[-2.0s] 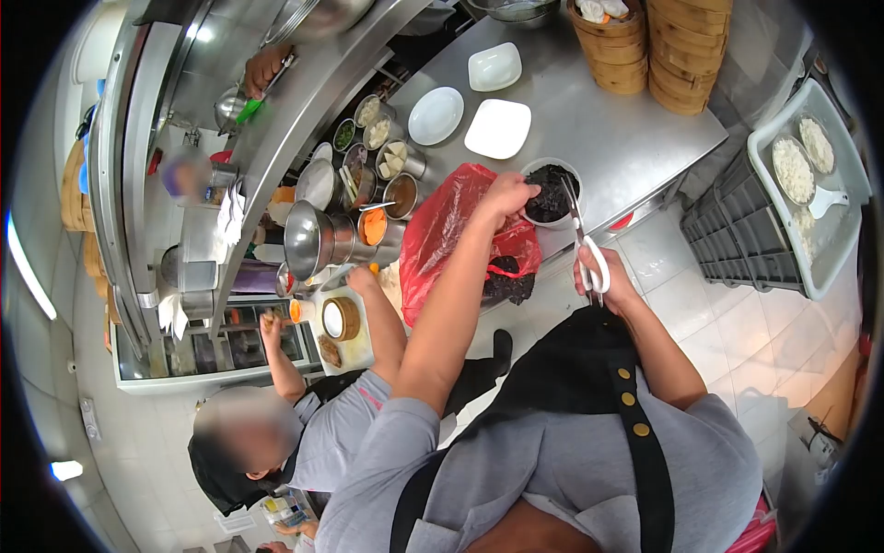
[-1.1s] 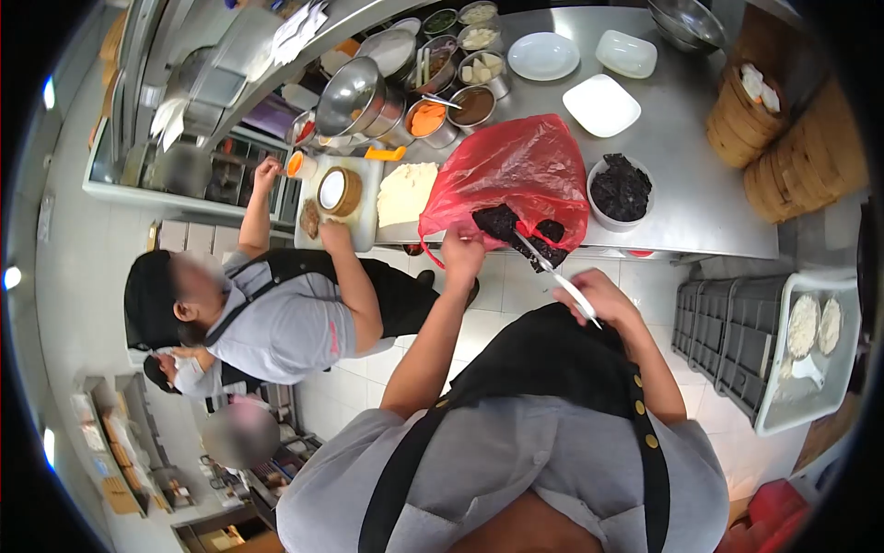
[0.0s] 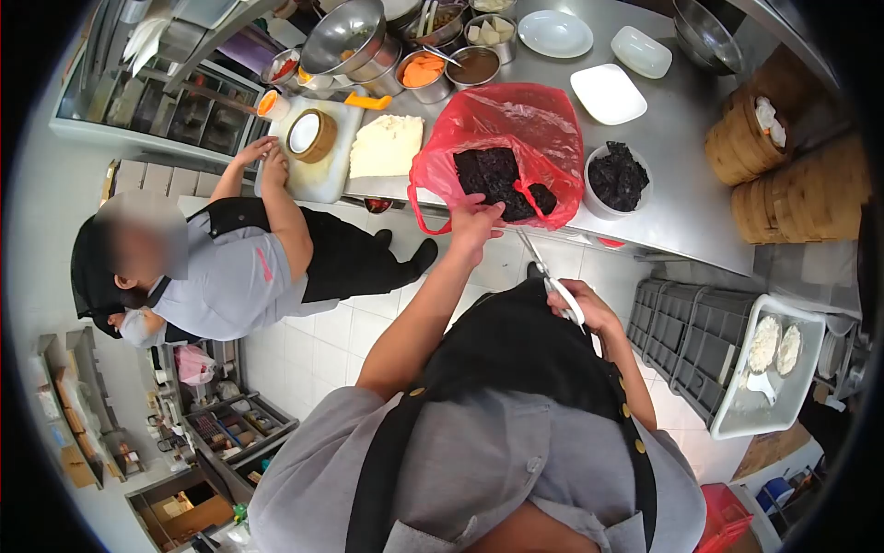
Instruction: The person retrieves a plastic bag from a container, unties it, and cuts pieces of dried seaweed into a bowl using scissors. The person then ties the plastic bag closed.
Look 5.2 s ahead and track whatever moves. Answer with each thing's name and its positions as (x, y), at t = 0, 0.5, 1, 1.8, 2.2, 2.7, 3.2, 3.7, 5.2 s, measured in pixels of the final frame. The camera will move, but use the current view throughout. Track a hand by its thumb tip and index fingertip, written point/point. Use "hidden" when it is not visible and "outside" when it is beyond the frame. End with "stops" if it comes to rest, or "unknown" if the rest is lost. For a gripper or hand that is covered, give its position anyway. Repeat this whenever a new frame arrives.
white-handled scissors: (548, 278) (521, 251) (526, 272) (531, 266) (519, 250) (518, 237) (519, 228) (548, 269) (542, 210)
left hand: (500, 204)/(486, 197) (498, 185)/(495, 195) (490, 177)/(492, 196) (508, 199)/(499, 186) (500, 174)/(489, 181) (496, 170)/(496, 184) (502, 176)/(498, 182) (497, 164)/(502, 176) (498, 183)/(489, 184)
right hand: (546, 294)/(548, 299) (515, 256)/(514, 276) (521, 277)/(526, 294) (521, 269)/(525, 285) (511, 253)/(515, 276) (506, 240)/(511, 260) (508, 231)/(512, 255) (547, 276)/(542, 301) (536, 214)/(556, 236)

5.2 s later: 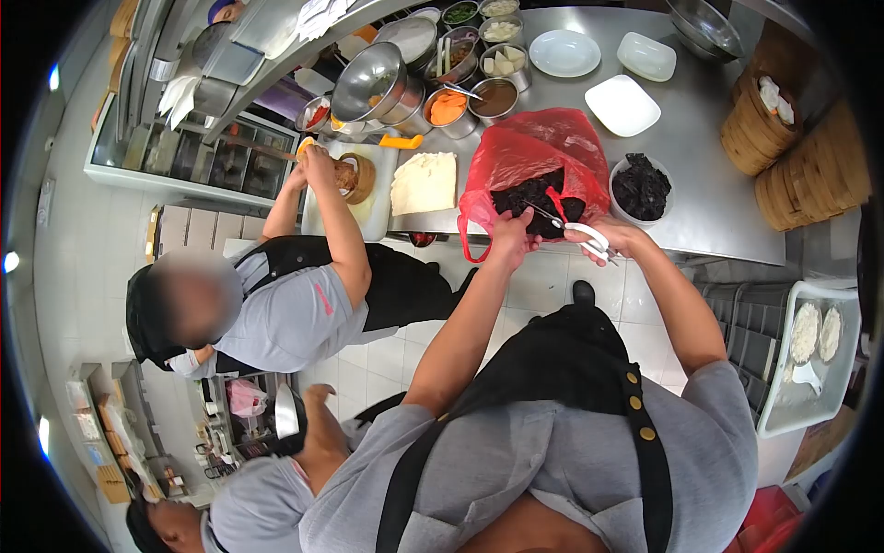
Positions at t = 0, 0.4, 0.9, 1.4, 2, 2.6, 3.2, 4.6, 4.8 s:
white-handled scissors: (570, 228) (581, 236) (550, 229) (548, 238) (622, 296) (614, 294) (567, 261) (548, 243) (546, 236)
left hand: (528, 207)/(521, 210) (519, 207)/(519, 211) (512, 211)/(517, 219) (514, 213)/(514, 220) (650, 174)/(638, 162) (646, 190)/(646, 172) (518, 187)/(518, 195) (509, 188)/(512, 182) (505, 185)/(509, 180)
right hand: (564, 233)/(586, 251) (581, 242)/(594, 257) (546, 237)/(568, 255) (542, 248)/(558, 259) (619, 308)/(616, 320) (614, 299)/(613, 313) (567, 261)/(570, 288) (539, 241)/(542, 264) (536, 233)/(541, 258)

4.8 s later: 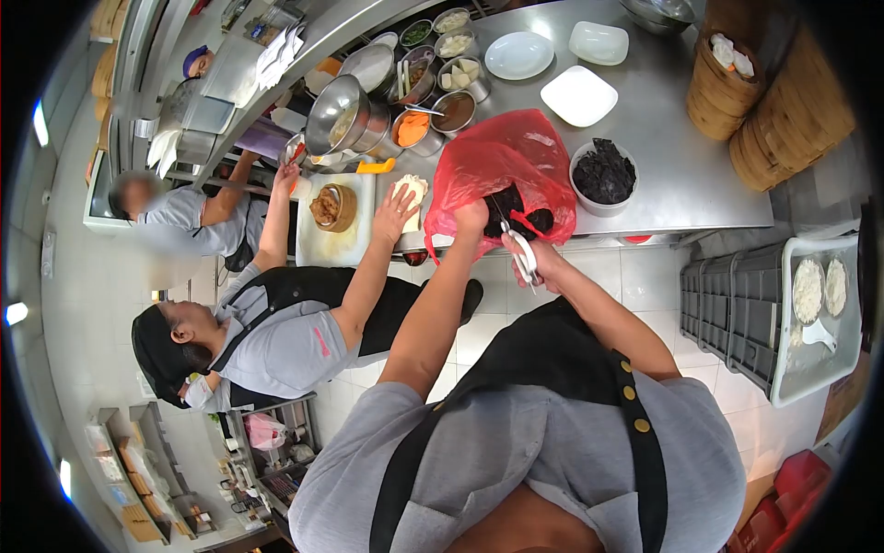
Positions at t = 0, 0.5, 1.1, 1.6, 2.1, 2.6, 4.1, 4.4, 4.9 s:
white-handled scissors: (512, 238) (517, 237) (517, 216) (516, 226) (504, 224) (504, 228) (497, 224) (521, 221) (545, 243)
long strip of dried seaweed: hidden hidden hidden hidden hidden hidden hidden (486, 260) (484, 290)
left hand: (475, 194)/(479, 189) (475, 200)/(478, 198) (475, 184)/(479, 188) (472, 203)/(476, 201) (465, 201)/(473, 206) (462, 210)/(469, 215) (455, 212)/(468, 212) (461, 227)/(473, 223) (471, 242)/(482, 247)
right hand: (501, 236)/(512, 259) (504, 234)/(516, 259) (504, 217)/(525, 241) (503, 230)/(527, 248) (492, 231)/(523, 240) (492, 236)/(526, 246) (477, 225)/(506, 233) (504, 224)/(531, 245) (536, 251)/(554, 270)

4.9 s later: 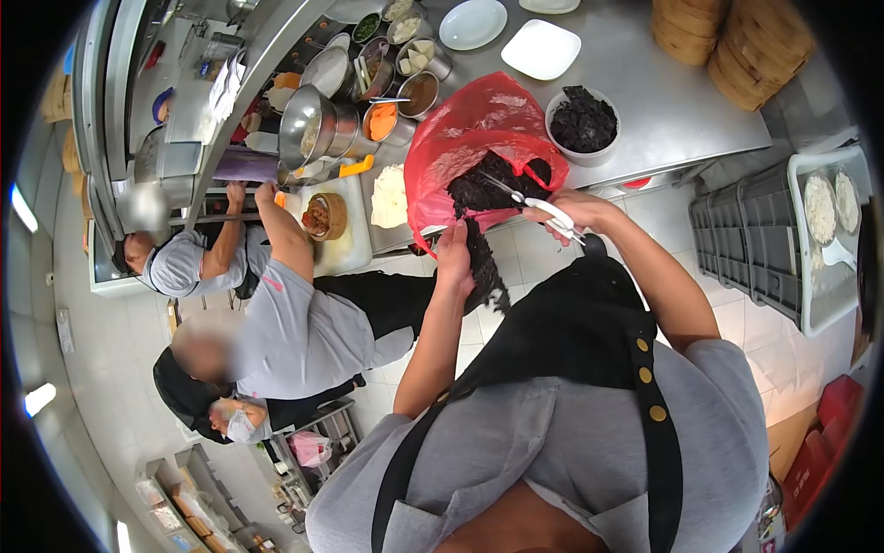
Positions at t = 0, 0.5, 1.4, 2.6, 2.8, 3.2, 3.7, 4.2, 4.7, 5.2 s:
white-handled scissors: (533, 205) (559, 243) (583, 188) (586, 170) (583, 167) (581, 167) (596, 200) (583, 165) (584, 174) (576, 166)
long strip of dried seaweed: (482, 265) (458, 280) (538, 173) (535, 163) (528, 160) (522, 158) (533, 104) (532, 106) (530, 115) (538, 117)
left hand: (458, 219)/(470, 222) (440, 228)/(452, 231) (533, 129)/(541, 140) (559, 125)/(560, 135) (561, 125)/(557, 136) (558, 125)/(553, 136) (516, 82)/(512, 88) (512, 97)/(501, 99) (509, 102)/(499, 108) (529, 110)/(520, 113)
right hand: (524, 215)/(549, 230) (553, 254)/(564, 264) (598, 200)/(566, 216) (585, 176)/(580, 203) (583, 171)/(576, 200) (575, 172)/(578, 198) (590, 205)/(585, 226) (580, 169)/(571, 193) (578, 179)/(574, 202) (565, 177)/(565, 199)

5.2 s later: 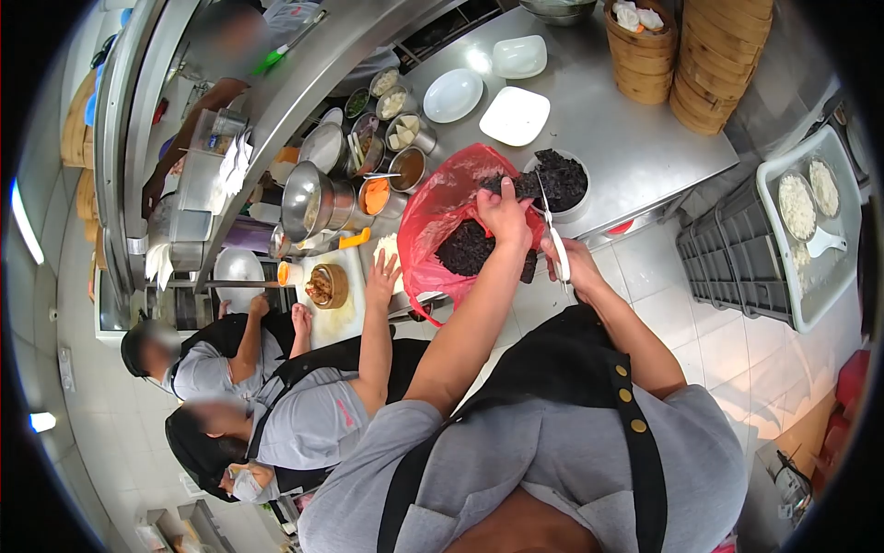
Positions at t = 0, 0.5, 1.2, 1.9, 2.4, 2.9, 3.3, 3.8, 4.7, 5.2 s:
white-handled scissors: (551, 227) (554, 238) (552, 228) (544, 226) (601, 238) (598, 170) (603, 179) (598, 157) (398, 203) (374, 246)
round white plastic tub of seaweed: (559, 185) (559, 185) (559, 185) (559, 185) (559, 185) (559, 185) (559, 185) (559, 185) (213, 330) (176, 294)
left hand: (505, 180)/(498, 184) (502, 179)/(497, 187) (498, 177)/(494, 186) (524, 177)/(519, 189) (544, 173)/(533, 151) (575, 183)/(562, 154) (576, 186)/(569, 156) (554, 188)/(535, 153) (222, 341)/(211, 355) (174, 295)/(169, 306)
right hand: (541, 240)/(545, 259) (545, 243)/(552, 265) (545, 239)/(551, 259) (534, 238)/(543, 261) (589, 244)/(591, 261) (583, 184)/(603, 200) (585, 186)/(593, 198) (585, 181)/(591, 182) (401, 224)/(411, 218) (372, 260)/(382, 255)

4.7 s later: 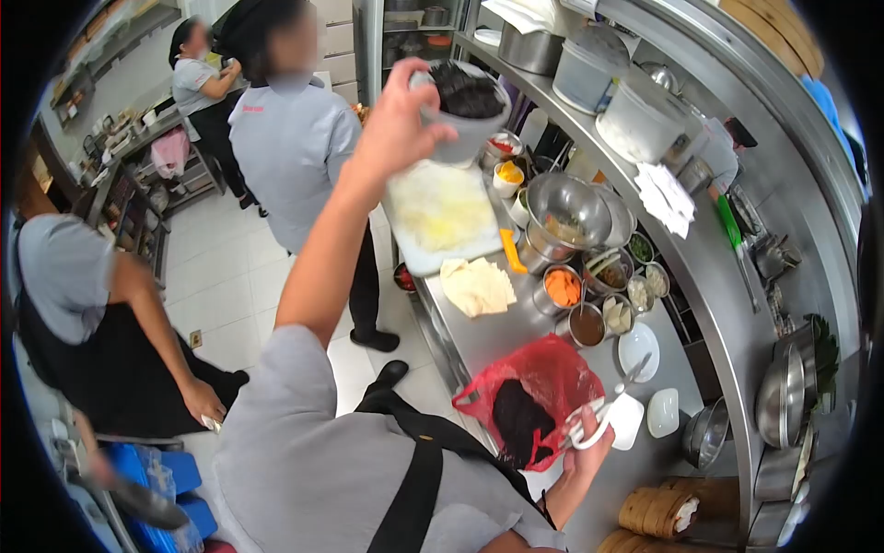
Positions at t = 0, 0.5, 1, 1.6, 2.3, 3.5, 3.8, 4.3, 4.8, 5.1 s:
white-handled scissors: (604, 404) (567, 376) (538, 345) (532, 341) (566, 417) outside outside outside outside outside
round white plastic tub of seaweed: (463, 111) (477, 19) (487, 18) (496, 19) hidden hidden hidden hidden hidden hidden
pale yellow cloth: (477, 286) (477, 286) (477, 286) (477, 286) (481, 289) (636, 443) (607, 459) (576, 506) (603, 452) outside
left hand: (452, 134)/(431, 110) (477, 17)/(462, 6) (485, 12)/outside (503, 9)/outside (485, 243)/(491, 239) (663, 461)/(665, 467) (636, 472)/(643, 468) (578, 528)/(581, 531) (598, 481)/(603, 475) outside
right hand: (586, 407)/(587, 409) (551, 369)/(551, 374) (531, 332)/(535, 339) (519, 332)/(518, 336) (553, 403)/(550, 408) outside outside outside outside outside

